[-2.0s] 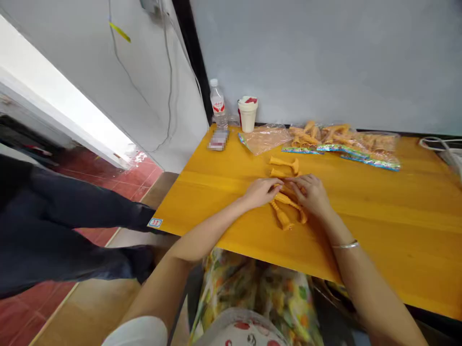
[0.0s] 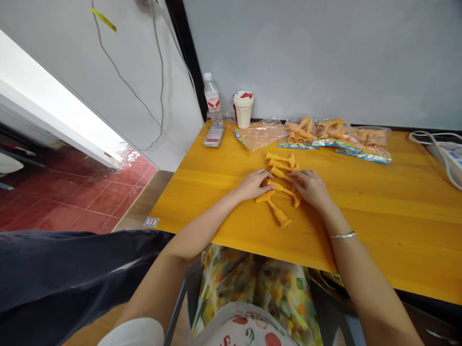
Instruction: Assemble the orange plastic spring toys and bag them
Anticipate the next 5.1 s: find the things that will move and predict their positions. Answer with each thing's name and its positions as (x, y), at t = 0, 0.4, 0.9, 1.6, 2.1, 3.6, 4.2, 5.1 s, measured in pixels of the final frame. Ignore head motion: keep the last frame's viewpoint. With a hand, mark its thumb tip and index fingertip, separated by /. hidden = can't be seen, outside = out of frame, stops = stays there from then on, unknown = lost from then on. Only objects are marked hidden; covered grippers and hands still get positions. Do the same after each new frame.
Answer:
orange T-handled corkscrew body: (289, 180) (290, 180) (290, 180) (293, 182) (298, 188) stops
orange T-handled corkscrew body: (266, 198) (266, 198) (266, 198) (266, 198) (274, 207) (292, 226) stops
orange plastic sleeve cap: (282, 218) (282, 218) (282, 218) (282, 218) (282, 223) (273, 216) (270, 213) (270, 213)
left hand: (275, 188)/(273, 180) (276, 189)/(272, 183) (276, 184)/(272, 179) (239, 138)/(229, 132) (267, 213)/(277, 198) (274, 223)/(277, 201) (268, 165)/(267, 153) (273, 156)/(278, 151)
right hand: (292, 179)/(288, 177) (291, 180)/(288, 177) (291, 180)/(288, 177) (297, 178)/(292, 175) (279, 214)/(277, 203) (292, 202)/(290, 189) (298, 176)/(295, 168) (312, 166)/(308, 159)

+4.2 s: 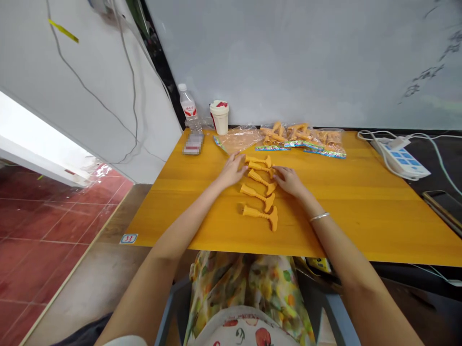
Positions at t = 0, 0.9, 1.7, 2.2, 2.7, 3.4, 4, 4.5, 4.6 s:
orange T-handled corkscrew body: (266, 161) (270, 159) (274, 175) (277, 184) (297, 165) (282, 168) (284, 168) (289, 165) (286, 165)
orange plastic sleeve cap: (250, 159) (250, 158) (253, 173) (251, 182) (228, 159) (233, 163) (234, 160) stops
left hand: (246, 167)/(245, 156) (250, 158)/(254, 154) (251, 166)/(249, 171) (262, 187)/(264, 181) (235, 160)/(235, 158) (230, 168)/(238, 157) (230, 170)/(238, 156) (228, 162)/(234, 152) (235, 165)/(241, 153)
right hand: (274, 175)/(272, 168) (283, 165)/(280, 159) (282, 163)/(264, 174) (275, 188)/(272, 177) (293, 168)/(287, 170) (272, 178)/(270, 176) (278, 178)/(278, 176) (286, 174)/(282, 170) (287, 170)/(283, 166)

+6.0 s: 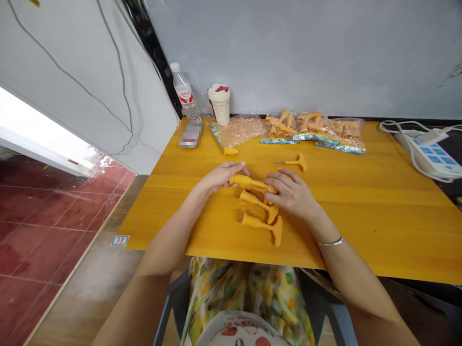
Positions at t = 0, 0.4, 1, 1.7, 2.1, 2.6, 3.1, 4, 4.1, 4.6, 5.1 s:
orange T-handled corkscrew body: (298, 162) (298, 162) (298, 162) (298, 162) (298, 162) (298, 162) (298, 162) (298, 162) (298, 162) (290, 161) (289, 153)
orange T-handled corkscrew body: (267, 187) (302, 175) (292, 172) (295, 168) (292, 172) stops
orange T-handled corkscrew body: (271, 193) (271, 193) (271, 193) (271, 193) (261, 186) (259, 190) (287, 180) (288, 182) (287, 182) (281, 179) (281, 179)
orange plastic sleeve cap: (239, 180) (208, 168) (227, 160) stops
orange plastic sleeve cap: (246, 188) (246, 188) (246, 188) (244, 190) (239, 181) (236, 181) (226, 168) (227, 166) stops
left hand: (246, 164)/(244, 178) (224, 155)/(221, 167) (228, 163)/(230, 157) (244, 193)/(249, 185) (243, 182)/(249, 178) (243, 169)/(239, 179) (230, 170)/(227, 166) (226, 170)/(229, 162) (226, 170)/(229, 161) (229, 169)/(231, 161) (228, 166)/(228, 156)
right hand: (264, 192)/(266, 198) (299, 178)/(297, 186) (294, 180)/(289, 182) (295, 170)/(286, 165) (276, 175)/(272, 170) (264, 191)/(259, 197) (290, 183)/(280, 186) (281, 177)/(283, 165) (281, 178)/(282, 167) (291, 163)/(283, 158) (287, 153)/(284, 149)

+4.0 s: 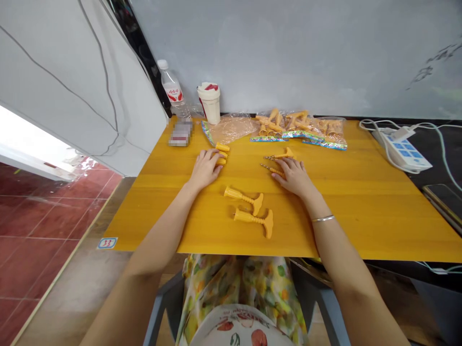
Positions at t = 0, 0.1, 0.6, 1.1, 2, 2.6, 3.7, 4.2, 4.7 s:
orange T-handled corkscrew body: (279, 173) (278, 173) (284, 161) stops
orange T-handled corkscrew body: (256, 203) (256, 203) (256, 203) (256, 203) (248, 206) (261, 179) (278, 171) stops
orange T-handled corkscrew body: (266, 222) (266, 222) (266, 222) (266, 222) (266, 222) (266, 222) (266, 224) (262, 183) (250, 193)
orange plastic sleeve cap: (232, 193) (232, 193) (232, 193) (232, 193) (235, 196) (239, 180) (219, 165) stops
orange plastic sleeve cap: (242, 216) (242, 216) (242, 216) (242, 216) (242, 216) (242, 216) (245, 223) (232, 211) (214, 193)
left hand: (220, 166)/(223, 158) (221, 166)/(223, 158) (223, 166)/(225, 157) (222, 162)/(222, 153) (236, 204)/(237, 196) (248, 182)/(251, 181) (249, 237)/(253, 218) (249, 185)/(251, 182) (239, 189)/(233, 192)
right hand: (274, 173)/(276, 161) (273, 173)/(275, 163) (283, 159)/(276, 154) (279, 149)/(277, 145) (273, 166)/(271, 153) (263, 183)/(261, 184) (271, 179)/(272, 171) (257, 185)/(255, 173) (250, 200)/(250, 203)

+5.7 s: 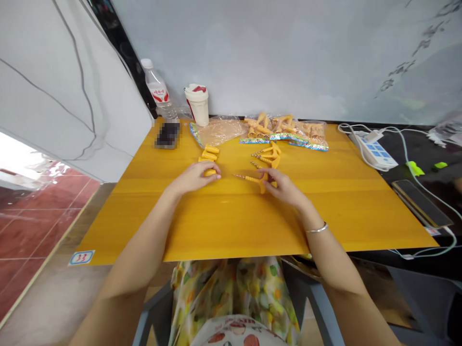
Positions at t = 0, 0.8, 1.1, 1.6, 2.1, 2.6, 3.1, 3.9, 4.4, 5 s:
left hand: (219, 176)/(218, 176) (219, 177)/(224, 170) (236, 187)/(238, 185) (197, 155)/(184, 138) (217, 162)/(215, 155) (221, 169)/(217, 153) (218, 173)/(215, 157) (222, 162)/(220, 153) (204, 152)/(194, 135) (179, 143)/(170, 134)
right hand: (264, 182)/(256, 173) (285, 162)/(291, 146) (266, 177)/(261, 169) (261, 180)/(261, 180) (264, 174)/(265, 173) (270, 173)/(268, 167) (277, 169)/(272, 163) (283, 167)/(280, 159) stops

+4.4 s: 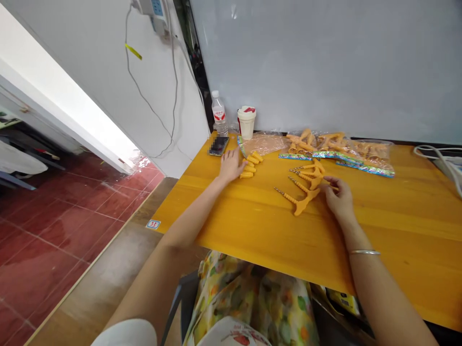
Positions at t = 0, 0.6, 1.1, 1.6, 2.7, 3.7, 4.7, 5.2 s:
orange T-handled corkscrew body: (310, 193) (310, 193) (310, 193) (304, 189) (301, 186) stops
orange T-handled corkscrew body: (299, 205) (299, 205) (299, 205) (303, 200) (299, 197) (304, 183) (284, 194) (282, 195)
orange plastic sleeve cap: (246, 175) (246, 175) (246, 175) (246, 175) (252, 181) (264, 180) (262, 189) (261, 191)
left hand: (246, 162)/(240, 147) (228, 153)/(222, 145) (294, 214)/(295, 189) (302, 207)/(299, 184) (252, 186)/(258, 180) (267, 184)/(270, 183) (271, 193)/(274, 191) (268, 194)/(269, 193)
right hand: (326, 186)/(324, 179) (326, 184)/(326, 179) (317, 187)/(317, 182) (323, 183)/(323, 180) (308, 207)/(296, 203) (303, 179)/(304, 182) (287, 184)/(282, 177) (278, 193)/(278, 207)

